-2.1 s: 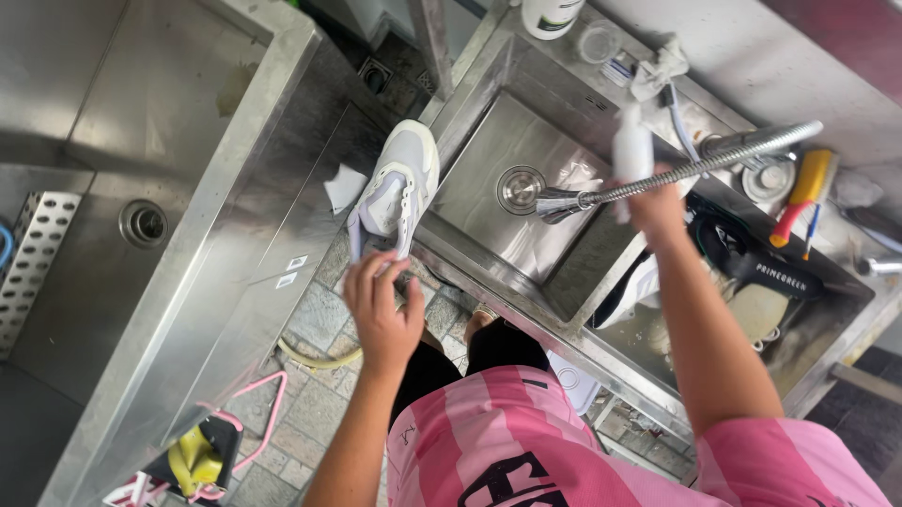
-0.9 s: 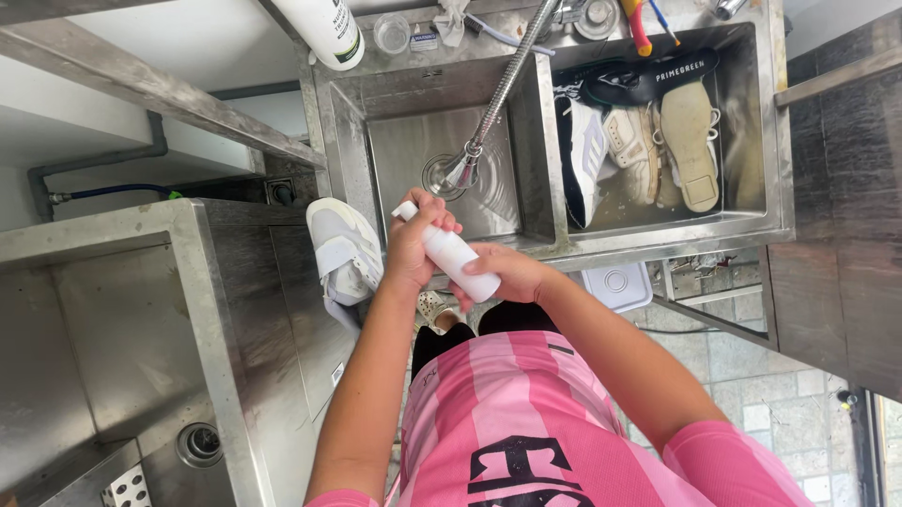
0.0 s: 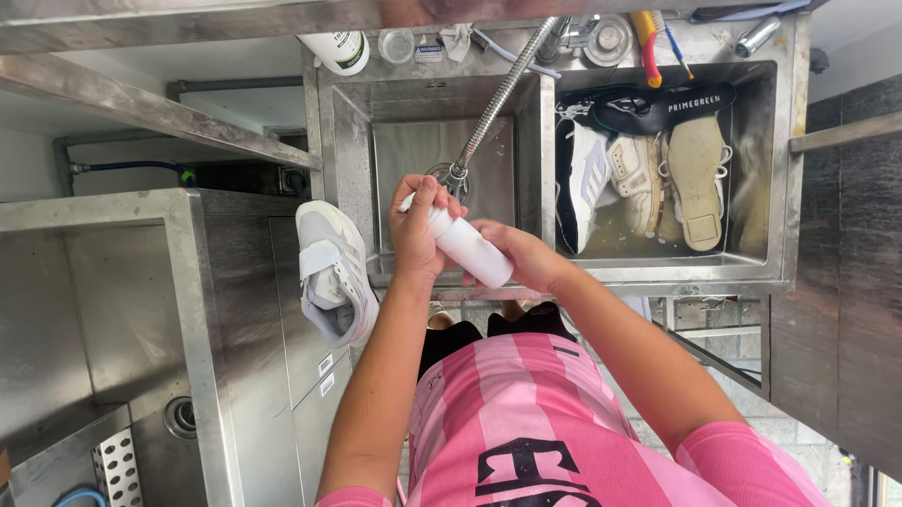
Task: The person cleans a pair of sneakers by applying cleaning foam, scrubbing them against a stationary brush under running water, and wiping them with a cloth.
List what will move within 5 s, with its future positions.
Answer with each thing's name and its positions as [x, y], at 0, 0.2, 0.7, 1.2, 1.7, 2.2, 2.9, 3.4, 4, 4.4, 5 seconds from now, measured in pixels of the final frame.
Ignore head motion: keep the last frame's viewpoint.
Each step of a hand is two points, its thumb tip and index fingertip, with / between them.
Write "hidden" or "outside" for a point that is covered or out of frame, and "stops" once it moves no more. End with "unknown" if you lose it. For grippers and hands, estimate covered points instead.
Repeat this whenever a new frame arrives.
small white plastic bottle: [472, 251] [471, 235] [488, 222] [490, 248] [606, 224] [644, 231] [604, 235] [609, 222] stops
white foam pump cap: [416, 207] [432, 213] [450, 197] [447, 207] [362, 112] [452, 29] hidden hidden hidden hidden hidden
left hand: [427, 181]/[429, 195] [421, 173]/[427, 189] [440, 153]/[443, 168] [433, 164]/[435, 179] [332, 70]/[333, 62] outside [431, 48]/[428, 44] [434, 45]/[431, 41] [477, 72]/[468, 61] [539, 91]/[528, 81] [571, 107]/[567, 93]
right hand: [476, 256]/[462, 239] [472, 267]/[477, 225] [493, 251]/[485, 207] [492, 264]/[475, 246] [602, 239]/[603, 208] [654, 238]/[643, 222] [615, 245]/[603, 223] [620, 237]/[615, 216] [619, 236]/[611, 217] [618, 237]/[613, 217] [609, 235]/[612, 217]

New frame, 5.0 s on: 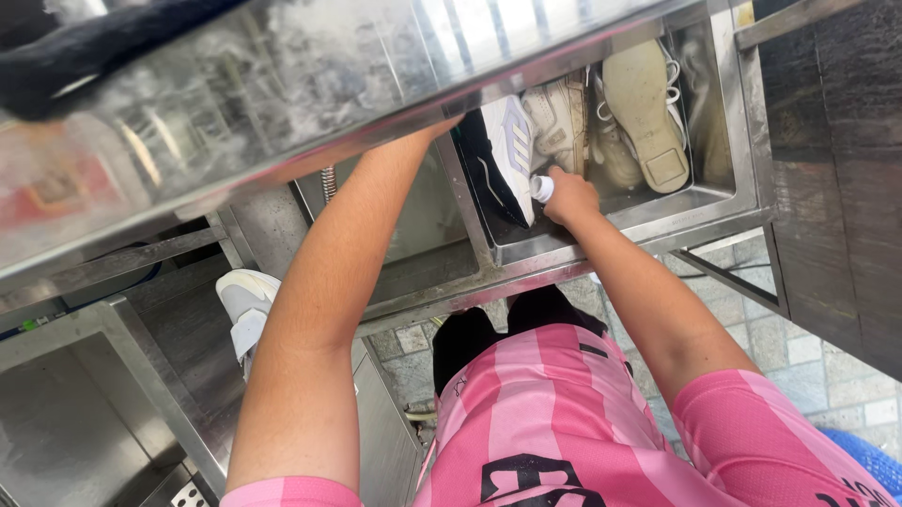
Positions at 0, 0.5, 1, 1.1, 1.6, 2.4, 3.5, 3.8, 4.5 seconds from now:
white and grey sneaker: [247, 313] [247, 313] [246, 351] [246, 351] outside outside outside stops
small white plastic bottle: [547, 190] [577, 191] [513, 243] [480, 266] [274, 461] outside outside stops
left hand: [446, 90]/[439, 72] [367, 231]/[359, 207] [312, 372]/[280, 388] [303, 373]/[284, 376] outside outside outside outside outside
right hand: [553, 205]/[552, 182] [567, 213]/[574, 181] [497, 265]/[495, 229] [471, 292]/[461, 255] [284, 476]/[261, 456] outside outside stops

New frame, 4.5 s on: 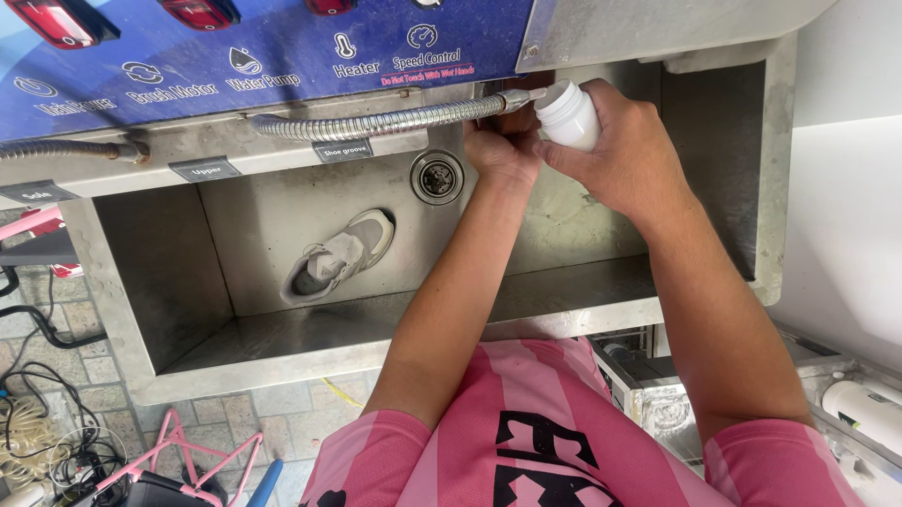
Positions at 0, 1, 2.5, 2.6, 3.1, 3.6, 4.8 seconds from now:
left hand: [474, 112]/[494, 100] [470, 112]/[495, 96] [471, 114]/[498, 83] [472, 118]/[499, 87] [476, 116]/[507, 89] [468, 102]/[493, 80] [474, 113]/[494, 83]
right hand: [540, 151]/[569, 110] [546, 151]/[579, 113] [553, 154]/[587, 114] [554, 154]/[586, 115] [558, 154]/[586, 114] [555, 155]/[585, 112] [569, 162]/[598, 116]

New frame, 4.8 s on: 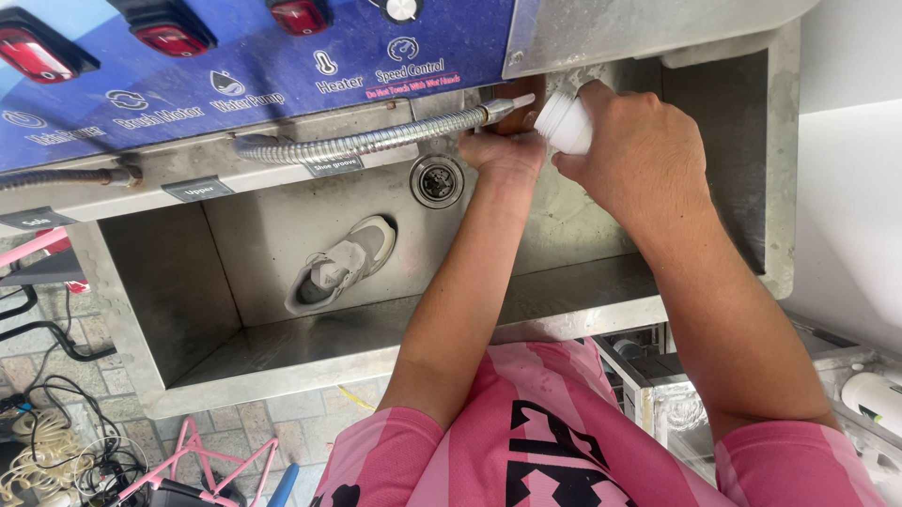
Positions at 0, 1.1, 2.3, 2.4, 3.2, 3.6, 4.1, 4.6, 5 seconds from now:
small white plastic bottle: [567, 124] [632, 192] outside outside outside outside outside [730, 427] [582, 201]
left hand: [470, 114]/[489, 82] [448, 137]/[483, 108] [582, 298]/[575, 288] [597, 319]/[589, 308] [629, 368]/[639, 363] [603, 353]/[612, 347] [550, 293]/[553, 285] [485, 214]/[489, 208] [463, 143]/[491, 132]
right hand: [565, 163]/[593, 115] [605, 209]/[638, 172] outside outside outside outside outside [686, 416]/[747, 414] [549, 225]/[592, 178]

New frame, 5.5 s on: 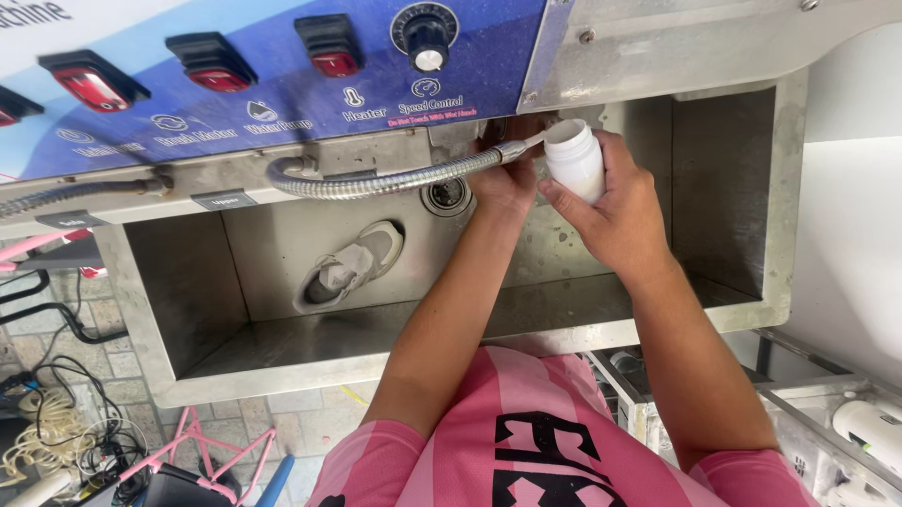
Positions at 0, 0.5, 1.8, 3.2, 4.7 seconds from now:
left hand: [472, 136]/[490, 115] [472, 128]/[498, 107] [477, 131]/[499, 97] [471, 110]/[496, 119] [485, 122]/[499, 106]
right hand: [543, 186]/[578, 143] [540, 183]/[575, 137] [540, 184]/[579, 142] [539, 194]/[575, 143] [540, 207]/[578, 146]

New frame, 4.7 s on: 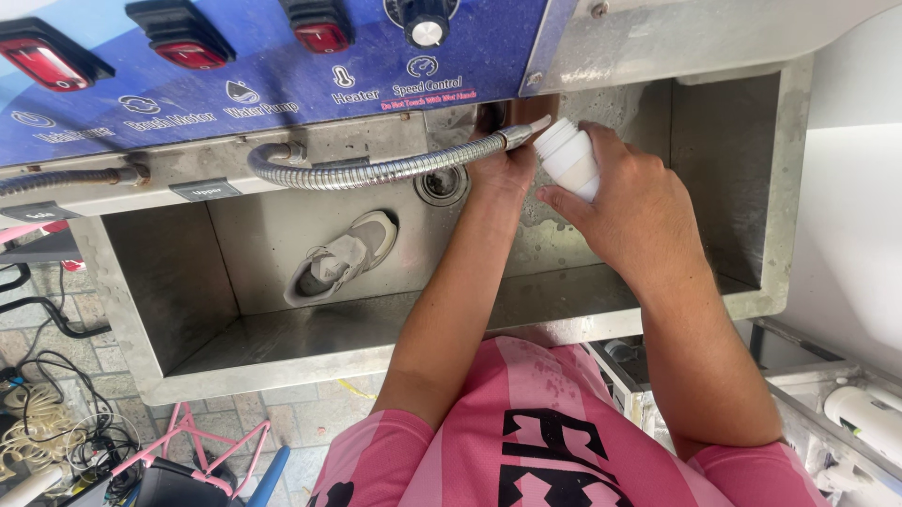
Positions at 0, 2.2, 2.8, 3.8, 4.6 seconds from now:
white and grey sneaker: [342, 258] [353, 249] [516, 253] [517, 211] [499, 188]
left hand: [483, 108]/[497, 91] [354, 265]/[345, 261] [481, 266]/[481, 261] [480, 180]/[484, 174] [496, 192]/[488, 176]
right hand: [544, 198]/[585, 133] [786, 115]/[817, 110] [498, 269]/[500, 229] [507, 195]/[502, 162] [513, 191]/[513, 154]

